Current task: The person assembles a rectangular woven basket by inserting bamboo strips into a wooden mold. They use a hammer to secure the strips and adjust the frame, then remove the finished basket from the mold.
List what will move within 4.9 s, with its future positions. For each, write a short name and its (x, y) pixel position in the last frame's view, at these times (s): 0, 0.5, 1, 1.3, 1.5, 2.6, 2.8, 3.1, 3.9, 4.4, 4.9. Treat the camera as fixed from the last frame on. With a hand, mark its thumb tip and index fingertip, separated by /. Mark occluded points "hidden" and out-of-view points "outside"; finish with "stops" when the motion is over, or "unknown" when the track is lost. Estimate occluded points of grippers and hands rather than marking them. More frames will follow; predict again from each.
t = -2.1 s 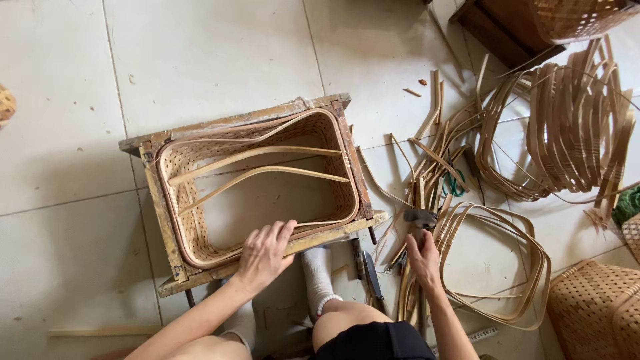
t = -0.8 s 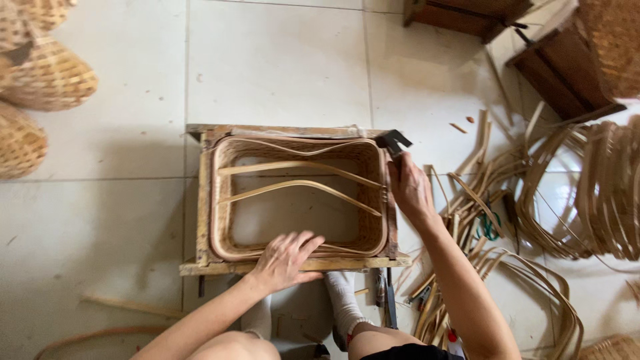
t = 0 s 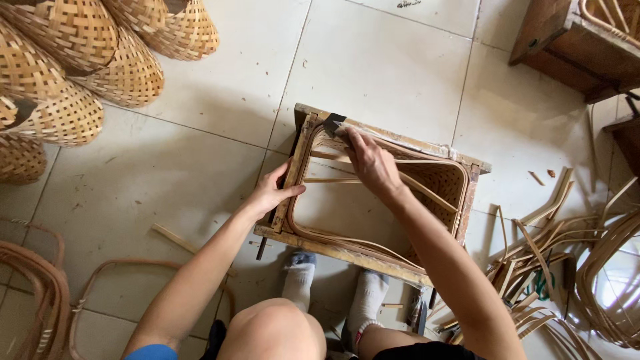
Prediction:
hammer with wooden handle: (375, 165) (499, 288) (531, 296) (499, 267) (487, 276) (518, 235) (506, 236) (513, 248) (462, 318) stops
short bent bamboo strip: (478, 244) (478, 244) (478, 244) (478, 244) (478, 244) (478, 244) (478, 244) (478, 244) (472, 250) (519, 240) (458, 225)
left hand: (303, 190)/(290, 160) (367, 278)/(376, 245) (392, 255)/(387, 222) (387, 198)/(389, 188) (380, 194)/(382, 191) (416, 167)/(405, 142) (416, 166)/(405, 143) (417, 168)/(405, 140) (386, 283)/(393, 250) stops
right hand: (349, 147)/(349, 128) (450, 266)/(421, 238) (463, 271)/(440, 245) (478, 262)/(480, 240) (465, 272)/(469, 258) (478, 220)/(448, 196) (477, 213)/(456, 188) (493, 244)/(504, 227) (462, 226)/(474, 222) (533, 186)/(519, 186) (470, 174)/(456, 178)

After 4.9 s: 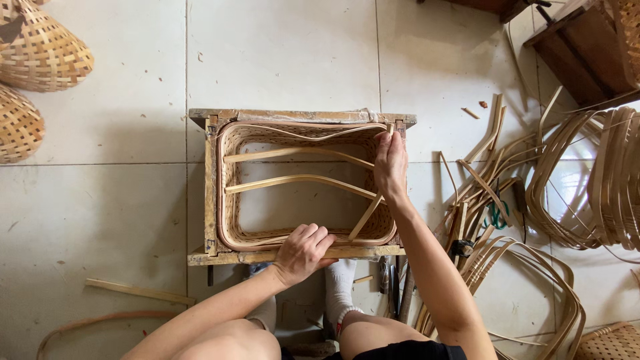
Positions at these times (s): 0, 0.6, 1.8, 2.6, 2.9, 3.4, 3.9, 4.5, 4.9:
short bent bamboo strip: (455, 188) (455, 188) (455, 188) (409, 164) (351, 190) (346, 193) (353, 192) (349, 190) (346, 190)
left hand: (331, 262)/(331, 237) (332, 168)/(334, 147) (326, 195)/(322, 178) (318, 264)/(310, 234) (316, 261)/(306, 242) (317, 261)/(306, 242) (320, 161)/(316, 145) (317, 128)/(316, 124) (319, 123)/(319, 124)
right hand: (387, 134)/(378, 141) (364, 136)/(365, 146) (423, 147)/(420, 144) (412, 122)/(402, 122) (361, 131)/(357, 134) (349, 135)/(348, 139) (348, 143)/(350, 143) (337, 148)/(343, 146) (333, 146)/(334, 143)

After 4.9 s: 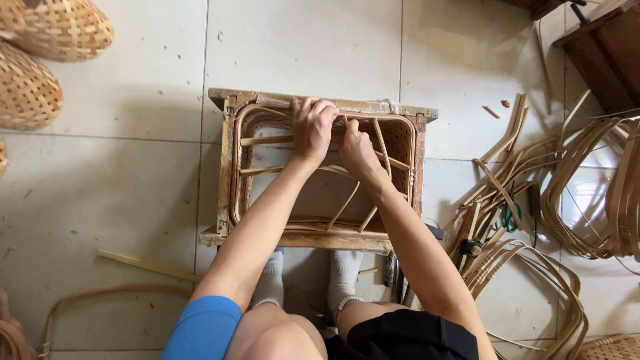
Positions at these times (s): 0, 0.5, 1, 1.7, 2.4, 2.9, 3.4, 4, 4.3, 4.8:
hammer with wooden handle: (418, 272) (418, 272) (418, 272) (417, 227) (288, 252) (302, 246) (291, 253) (341, 247) (429, 191) (430, 204)
left hand: (336, 111)/(335, 113) (317, 128)/(310, 102) (332, 127)/(321, 106) (335, 127)/(325, 106) (333, 126)/(323, 107) (330, 128)/(321, 110) (331, 130)/(322, 113) (331, 131)/(321, 112) (315, 132)/(309, 116) (306, 130)/(306, 120)
right hand: (348, 136)/(350, 133) (335, 125)/(338, 118) (427, 249)/(440, 242) (417, 242)/(412, 228) (300, 266)/(293, 230) (302, 259)/(294, 222) (304, 265)/(289, 232) (356, 260)/(347, 225) (424, 216)/(428, 190) (428, 218)/(434, 198)

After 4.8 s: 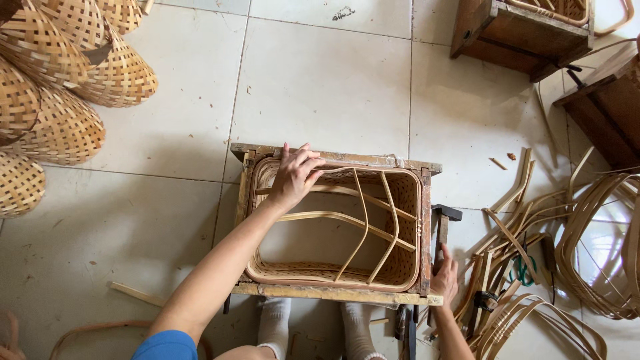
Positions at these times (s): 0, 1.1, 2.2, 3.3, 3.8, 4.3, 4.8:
short bent bamboo strip: (513, 241) (513, 241) (513, 241) (341, 225) (345, 223) (344, 220) (342, 229)
left hand: (321, 173)/(321, 164) (319, 167)/(322, 164) (319, 167)/(318, 165) (322, 162)/(321, 160) (319, 160)/(320, 161) (321, 157)/(319, 159) (305, 170)/(305, 164)
right hand: (440, 264)/(445, 243) (333, 170)/(331, 148) (464, 178)/(468, 168) (349, 162)/(343, 167) (340, 170)/(340, 177) (332, 175)/(333, 180) (326, 184)/(329, 167)

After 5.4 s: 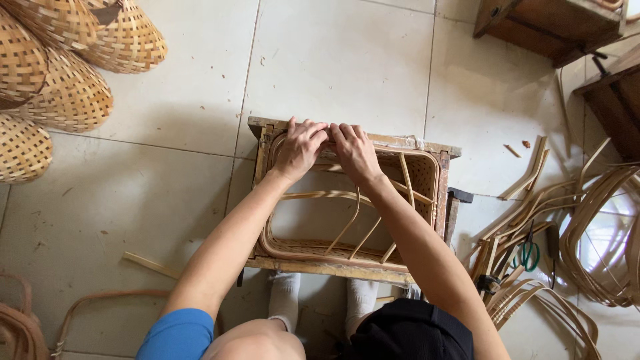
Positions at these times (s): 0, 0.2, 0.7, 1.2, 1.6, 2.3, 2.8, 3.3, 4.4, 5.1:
short bent bamboo strip: (528, 173) (528, 173) (528, 173) (528, 173) (528, 173) (427, 176) (327, 199) (335, 200) stops
left hand: (320, 140)/(324, 137) (318, 137)/(324, 136) (326, 142)/(326, 140) (326, 140)/(325, 136) (323, 143)/(323, 137) (322, 141)/(319, 137) (320, 138)/(317, 134) (315, 135)/(316, 135) (351, 150)/(353, 147) (354, 139)/(354, 141)
right hand: (339, 144)/(334, 124) (339, 142)/(334, 125) (372, 143)/(371, 128) (512, 225)/(516, 222) (505, 211)/(507, 194) (409, 138)/(403, 120) (329, 135)/(324, 139) (324, 154)/(327, 148) (367, 169)/(374, 161) (364, 162)/(362, 164)

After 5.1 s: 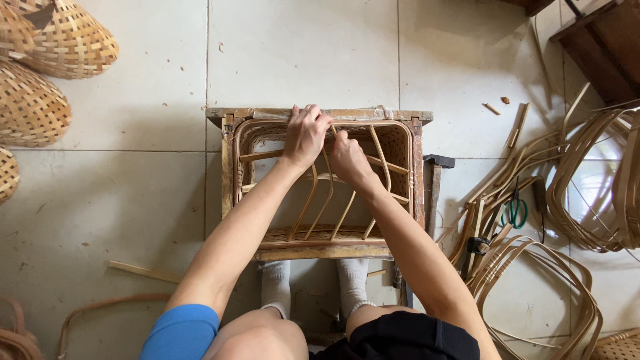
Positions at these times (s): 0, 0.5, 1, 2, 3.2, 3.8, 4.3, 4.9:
hammer with wooden handle: (434, 200) (434, 200) (432, 206) (289, 195) (403, 159) (439, 207) (438, 293) (380, 288)
left hand: (327, 119)/(328, 121) (300, 135)/(298, 124) (234, 208)/(225, 185) (238, 236)/(224, 201) (293, 124)/(293, 126) (293, 124)/(293, 125) (264, 199)/(232, 156) (239, 229)/(226, 202)
right hand: (342, 142)/(341, 144) (388, 160)/(383, 149) (428, 218)/(441, 202) (294, 203)/(273, 182) (397, 172)/(398, 144) (436, 219)/(445, 196) (426, 308)/(428, 290) (387, 297)/(370, 277)

